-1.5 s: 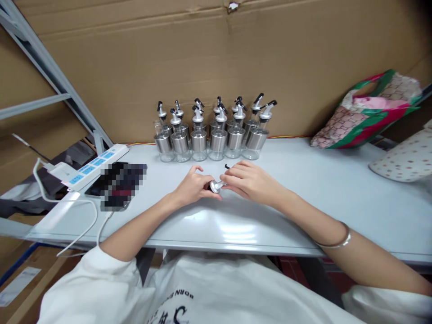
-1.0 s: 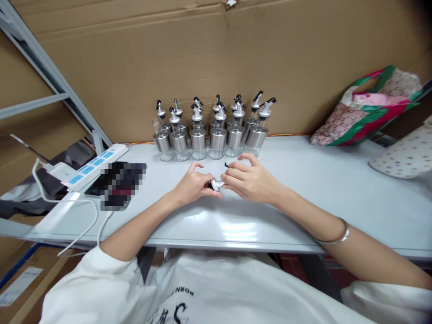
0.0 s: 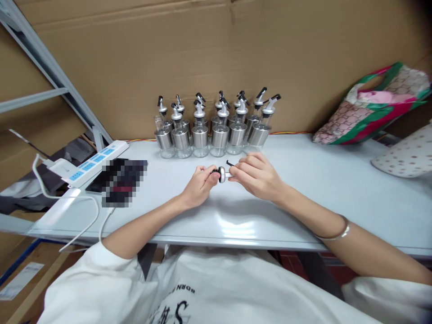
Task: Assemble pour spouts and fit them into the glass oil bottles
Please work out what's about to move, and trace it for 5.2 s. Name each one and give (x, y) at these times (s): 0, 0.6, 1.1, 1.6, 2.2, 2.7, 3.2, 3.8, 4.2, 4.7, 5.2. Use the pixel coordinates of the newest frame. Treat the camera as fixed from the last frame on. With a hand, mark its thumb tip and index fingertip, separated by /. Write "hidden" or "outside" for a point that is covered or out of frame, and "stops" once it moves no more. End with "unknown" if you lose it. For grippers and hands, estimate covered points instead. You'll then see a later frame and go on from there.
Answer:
silver pour spout body: (223, 175) (225, 171) (228, 176) (229, 178) (226, 174) (228, 172) (227, 167) (237, 161) (232, 161) (231, 160) (220, 175)
black rubber stopper: (216, 174) (219, 170) (218, 176) (220, 179) (213, 173) (219, 172) (218, 168) (197, 152) (196, 164) stops
left hand: (220, 173)/(214, 184) (223, 171)/(216, 183) (220, 177)/(216, 175) (215, 181)/(218, 176) (212, 175)/(205, 176) (220, 163)/(205, 185) (220, 164)/(213, 177) (202, 153)/(195, 158) (197, 167)/(192, 170) (196, 162)/(192, 165) (215, 178)/(219, 175)
right hand: (229, 178)/(230, 175) (232, 169)/(232, 175) (227, 166)/(240, 183) (223, 172)/(239, 185) (223, 177)/(228, 187) (232, 176)/(226, 173) (229, 170)/(226, 168) (235, 157)/(233, 168) (237, 155)/(236, 165) (235, 158)/(233, 164) (224, 177)/(216, 178)

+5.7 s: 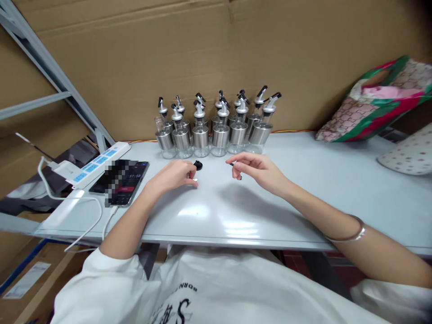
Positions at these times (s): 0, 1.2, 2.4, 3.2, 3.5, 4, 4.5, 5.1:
glass oil bottle with steel sleeve: (182, 140) (182, 140) (183, 140) (234, 193) (234, 197) (231, 200) (236, 194) (231, 197)
silver pour spout body: (177, 115) (177, 115) (176, 115) (246, 148) (240, 152) (233, 153) (231, 151) (234, 146)
black rubber stopper: (178, 122) (178, 122) hidden hidden hidden (233, 166) (233, 163) (228, 156)
black spout lever: (173, 106) (173, 106) hidden (242, 136) (235, 139) (230, 140) (222, 139) (236, 157)
small black spout cap: hidden hidden hidden (254, 135) (244, 137) (239, 139) (231, 136) (238, 132)
left hand: (198, 185)/(190, 180) (198, 180)/(195, 171) (178, 121)/(176, 115) (263, 163)/(246, 149) (243, 154)/(252, 158) (231, 147)/(238, 169) (235, 152)/(238, 160) (220, 132)/(233, 168)
right hand: (232, 165)/(227, 166) (244, 168)/(233, 172) (243, 164)/(234, 171) (233, 208)/(213, 184) (239, 209)/(219, 193) (222, 210)/(226, 189) (225, 205)/(223, 186) (221, 213)/(219, 182)

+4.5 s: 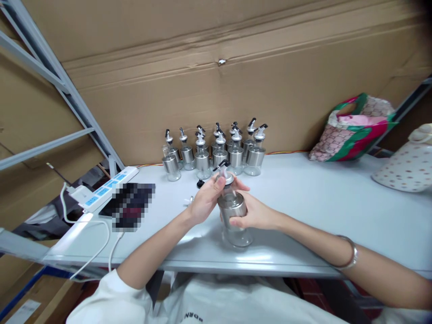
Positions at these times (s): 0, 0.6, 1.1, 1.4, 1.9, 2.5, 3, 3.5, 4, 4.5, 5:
glass oil bottle with steel sleeve: (234, 213) (230, 217) (198, 179) (192, 170) (187, 162) stops
silver pour spout body: (226, 176) (225, 174) (177, 129) (176, 133) (175, 136) (226, 209) (225, 215) (227, 217) (225, 215) (230, 222) (228, 220)
black rubber stopper: (228, 186) (220, 182) (177, 138) (185, 153) (200, 179) (218, 211) (220, 221) (223, 224) (221, 219) (226, 227) hidden
black spout lever: (220, 166) (234, 181) (167, 118) (170, 125) (172, 132) (236, 207) (234, 208) (234, 208) (232, 209) (232, 212) (236, 187)
small black spout cap: (227, 163) (231, 160) (172, 114) (174, 121) (176, 128) (239, 204) hidden hidden hidden hidden (232, 211)
left hand: (229, 177)/(235, 183) (216, 162)/(230, 190) (165, 117)/(187, 140) unknown
right hand: (226, 225)/(224, 207) (224, 234)/(220, 203) (239, 180)/(234, 176) (245, 171)/(239, 172) (240, 178)/(233, 179) (228, 215)/(235, 199) (229, 215)/(238, 209) (229, 216)/(236, 209) (230, 216)/(230, 208) (229, 220)/(236, 211) (237, 188)/(242, 198)

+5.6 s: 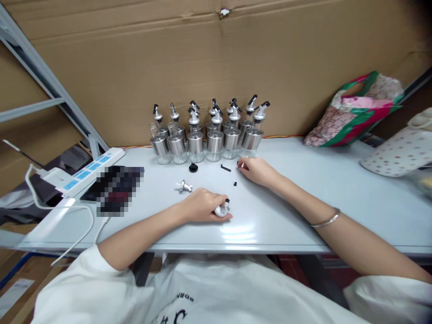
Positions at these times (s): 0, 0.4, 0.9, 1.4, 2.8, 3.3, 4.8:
silver pour spout body: (222, 209) (222, 210) (222, 209) (219, 199) (221, 197) (217, 190) (223, 198)
black spout lever: (240, 166) (231, 166) (227, 169) stops
small black spout cap: (227, 200) (227, 202) (226, 198) hidden hidden hidden (235, 181)
left hand: (230, 217)/(221, 208) (230, 217)/(222, 208) (233, 222)/(220, 207) (228, 211)/(213, 207) (228, 207)/(212, 205) (224, 198)/(213, 201) (230, 209)/(216, 204)
right hand: (241, 168)/(238, 169) (238, 169)/(231, 168) (231, 174)/(228, 176) (223, 188)/(212, 189) (222, 183)/(236, 195) (236, 163)/(232, 167) (243, 181)/(234, 183)

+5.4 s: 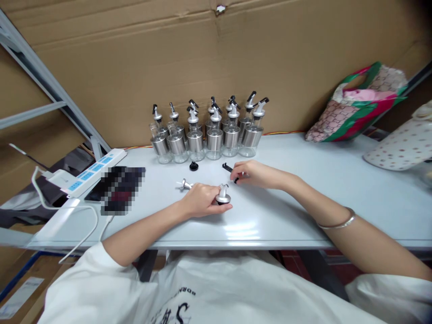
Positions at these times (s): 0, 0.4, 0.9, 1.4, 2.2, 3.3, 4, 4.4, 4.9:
silver pour spout body: (223, 195) (223, 196) (222, 192) (222, 189) (217, 183) (238, 147) (231, 158) (214, 185) (200, 192)
black rubber stopper: (222, 202) (222, 203) (217, 197) (214, 190) (210, 182) (182, 155) (184, 167) stops
left hand: (231, 206)/(215, 202) (231, 206)/(216, 203) (228, 202)/(216, 199) (225, 197)/(215, 190) (212, 184)/(205, 183) (181, 159)/(178, 156) (181, 167)/(187, 166) (183, 171)/(184, 172) (208, 211)/(212, 179)
right hand: (238, 181)/(233, 183) (240, 181)/(235, 183) (225, 188)/(225, 189) (223, 192)/(230, 193) (220, 185)/(221, 192) (246, 144)/(244, 156) (236, 159)/(235, 167) (220, 185)/(214, 184) (221, 206)/(205, 202)

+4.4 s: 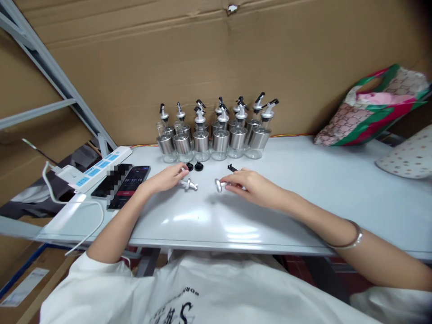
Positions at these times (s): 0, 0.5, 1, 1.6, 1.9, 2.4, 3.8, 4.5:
silver pour spout body: (220, 185) (205, 192) (205, 192) (195, 192) (196, 187) (192, 190) (192, 190) hidden
glass oil bottle with steel sleeve and spout: (201, 143) (201, 143) (201, 143) (201, 143) (201, 143) (201, 143) (202, 142) (207, 177)
left hand: (188, 170)/(189, 172) (213, 212)/(217, 180) (204, 195)/(206, 189) (192, 186)/(197, 187) (201, 188)/(200, 185) (205, 197)/(204, 178) (187, 162)/(184, 147) (223, 188)/(213, 162)
right hand: (226, 186)/(220, 185) (226, 207)/(210, 202) (233, 174)/(225, 172) (238, 192)/(227, 194) (240, 187)/(232, 192) (232, 185)/(224, 185) (195, 127)/(197, 113) (187, 148)/(202, 149)

